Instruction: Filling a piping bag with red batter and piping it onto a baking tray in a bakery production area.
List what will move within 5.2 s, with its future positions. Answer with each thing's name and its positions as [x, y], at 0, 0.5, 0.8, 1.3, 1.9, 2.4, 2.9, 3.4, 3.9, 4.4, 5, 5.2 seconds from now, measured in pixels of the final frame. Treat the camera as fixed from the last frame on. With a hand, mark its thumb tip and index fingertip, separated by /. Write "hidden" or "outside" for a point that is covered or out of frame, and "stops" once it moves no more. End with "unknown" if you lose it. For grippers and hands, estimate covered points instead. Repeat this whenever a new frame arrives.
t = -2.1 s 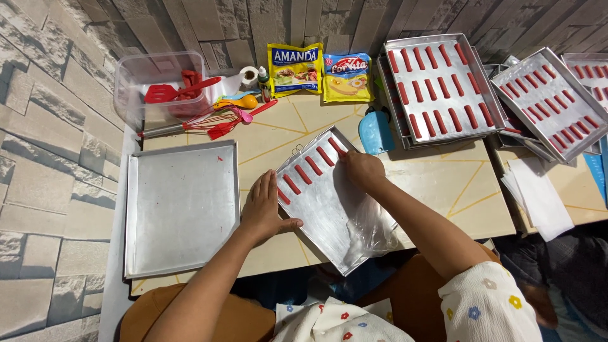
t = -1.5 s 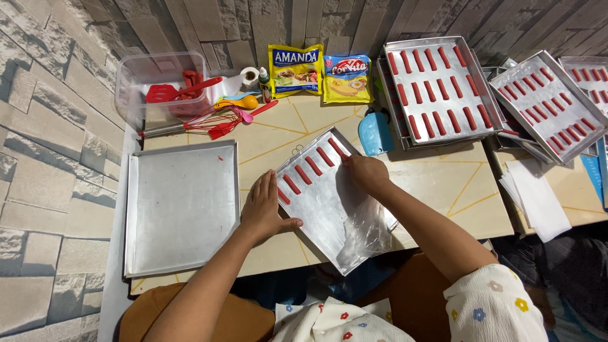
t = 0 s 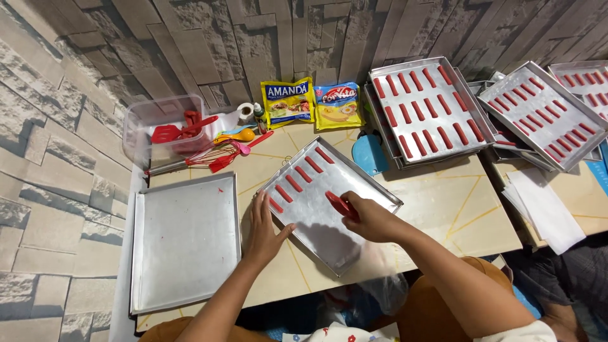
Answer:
clear piping bag with red batter: [361, 228] [323, 252] [321, 254] [354, 226] [381, 271] [385, 271] [377, 266] [375, 253] [379, 252] [382, 267] [386, 267] [383, 262]
metal baking tray with one row of red batter strips: [325, 205] [327, 200] [327, 200] [327, 200] [283, 239] [202, 242] [196, 238] stops
clear plastic container of red batter: [167, 127] [167, 127] [167, 127] [167, 127] [167, 127] [167, 127] [167, 127] [166, 125] [156, 113] [283, 152] [331, 165] [340, 169]
red slotted spatula: [181, 130] [181, 130] [181, 130] [181, 130] [181, 130] [181, 130] [181, 130] [181, 130] [176, 116] [295, 162] [340, 176] [347, 180]
left hand: [296, 225]/[269, 195] [309, 238]/[317, 226] [303, 234]/[315, 235] [286, 222]/[275, 226] [227, 212]/[228, 206] [140, 228]/[138, 226] [154, 179]/[144, 184] [163, 137]/[172, 143] [153, 136]/[137, 137] [270, 171]/[262, 163] [320, 182]/[295, 181] [311, 177]/[286, 163]
right hand: [344, 222]/[341, 204] [309, 249]/[305, 232] [307, 258]/[309, 235] [346, 203]/[350, 181] [366, 273]/[343, 259] [366, 273]/[345, 261] [359, 270]/[339, 259] [357, 258]/[341, 243] [359, 253]/[345, 241] [358, 267]/[348, 254] [361, 264]/[352, 253] [357, 259]/[348, 246]

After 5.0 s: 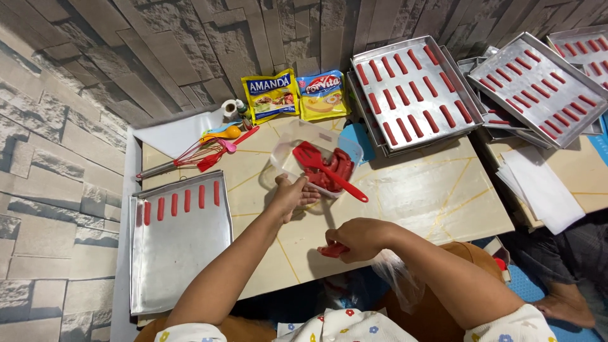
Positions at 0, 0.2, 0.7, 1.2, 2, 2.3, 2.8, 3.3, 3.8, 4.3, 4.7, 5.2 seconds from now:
clear piping bag with red batter: [371, 259] [368, 255] [357, 248] [330, 251] [307, 213] [312, 205] [308, 203] [316, 204] [320, 208] [325, 200] [326, 209] [323, 193]
left hand: [306, 177]/[284, 176] [297, 172]/[271, 160] [287, 164]/[287, 154] [298, 249]/[307, 213] [260, 205]/[274, 197] [263, 209]/[275, 195] [286, 216]/[276, 202] [275, 204]/[276, 200] [288, 222]/[283, 221] [286, 209]/[296, 207] [301, 234]/[292, 220] [276, 206]/[282, 194]
right hand: [345, 258]/[337, 247] [341, 253]/[334, 240] [322, 239]/[319, 222] [314, 243]/[302, 222] [314, 214]/[312, 205] [327, 213]/[322, 195] [329, 201]/[330, 193] [334, 193]/[330, 198] [335, 189]/[335, 191] [339, 179]/[340, 185] [336, 186]/[342, 193] [340, 171]/[343, 182]

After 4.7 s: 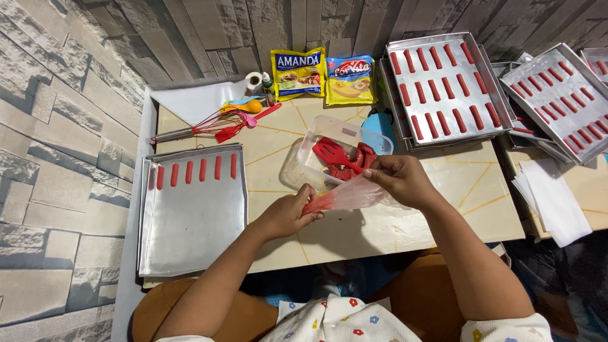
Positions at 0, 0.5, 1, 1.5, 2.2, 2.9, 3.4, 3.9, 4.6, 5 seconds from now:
clear piping bag with red batter: [350, 195] [349, 178] [354, 178] [351, 179] [316, 201] [317, 215] [312, 230] [319, 235] [308, 211] [317, 210]
left hand: [321, 217]/[312, 202] [301, 185]/[307, 175] [302, 194]/[302, 179] [292, 169]/[291, 167] [314, 188]/[308, 176] [315, 197]/[309, 180] [317, 204]/[320, 185] [318, 215]/[317, 206] [299, 204]/[297, 185] [305, 198]/[306, 199]
right hand: [365, 173]/[369, 181] [369, 158]/[370, 170] [379, 150]/[380, 147] [376, 163]/[367, 154] [326, 200]/[321, 172] [324, 208]/[318, 182] [314, 218]/[318, 192] [313, 229]/[313, 189] [330, 199]/[320, 197] [336, 187]/[333, 184]

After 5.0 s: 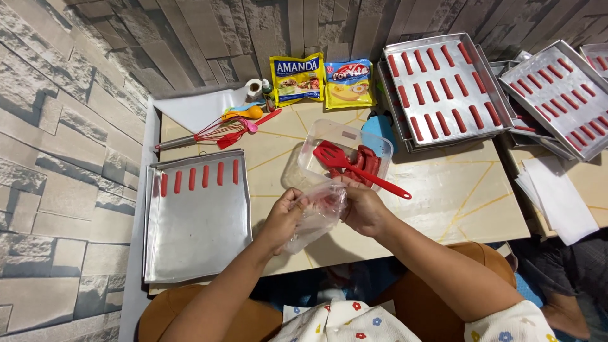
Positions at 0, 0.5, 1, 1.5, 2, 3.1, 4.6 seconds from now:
clear piping bag with red batter: [317, 213] [300, 210] [312, 216] [304, 212] [314, 217] [303, 208] [275, 180]
left hand: [305, 201]/[307, 202] [282, 188]/[285, 189] [302, 191]/[303, 200] [290, 189]/[300, 180] [307, 199]/[318, 197] [278, 186]/[293, 183] [306, 191]/[314, 168]
right hand: [335, 190]/[333, 187] [311, 200]/[306, 199] [330, 184]/[326, 187] [317, 194]/[314, 192] [328, 184]/[326, 187] [319, 213]/[321, 178] [377, 167]/[374, 151]

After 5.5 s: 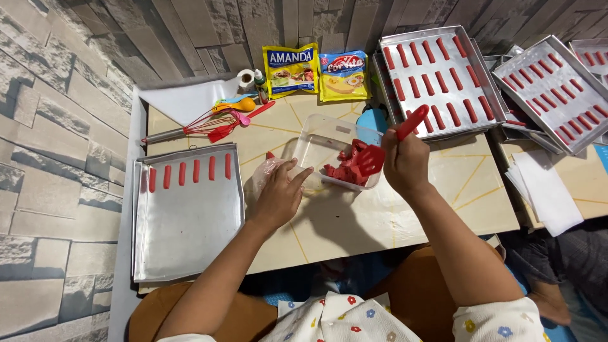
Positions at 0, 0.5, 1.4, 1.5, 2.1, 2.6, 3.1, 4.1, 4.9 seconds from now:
clear plastic container of red batter: [338, 153] [342, 158] [339, 165] [339, 165] [340, 165] [340, 166] [340, 166] [340, 166] [348, 177]
red slotted spatula: [390, 142] [393, 152] [373, 163] [371, 163] [387, 151] [377, 159] [352, 170] [348, 165] [358, 168]
left hand: [300, 188]/[311, 169] [302, 192]/[314, 181] [310, 193]/[307, 190] [310, 194]/[306, 191] [310, 194]/[305, 193] [310, 194]/[303, 195] [308, 195]/[302, 194] [304, 195]/[300, 194] [308, 197]/[307, 198]
right hand: [390, 133]/[383, 138] [393, 128]/[380, 147] [371, 146]/[365, 165] [367, 145]/[362, 164] [392, 125]/[381, 143] [384, 133]/[370, 149] [354, 151]/[348, 168] [338, 165]/[329, 171] [363, 154]/[344, 172]

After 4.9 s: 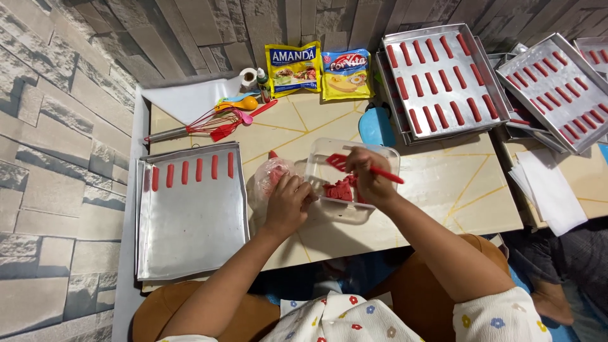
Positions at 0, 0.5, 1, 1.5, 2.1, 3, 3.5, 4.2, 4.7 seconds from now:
red slotted spatula: [361, 167] [346, 187] [379, 165] [383, 161] [363, 161] [381, 174] [373, 175] [378, 174] [391, 166]
left hand: [311, 196]/[310, 197] [315, 196]/[311, 197] [318, 197]/[312, 197] [320, 198]/[313, 198] [315, 197]/[310, 194] [304, 209]/[312, 190] stops
right hand: [366, 153]/[347, 171] [337, 170]/[332, 193] [379, 136]/[363, 158] [395, 135]/[373, 148] [363, 140]/[360, 137] [372, 181]/[370, 180] [357, 185]/[354, 183] [352, 179]/[354, 177] [365, 169]/[363, 166]

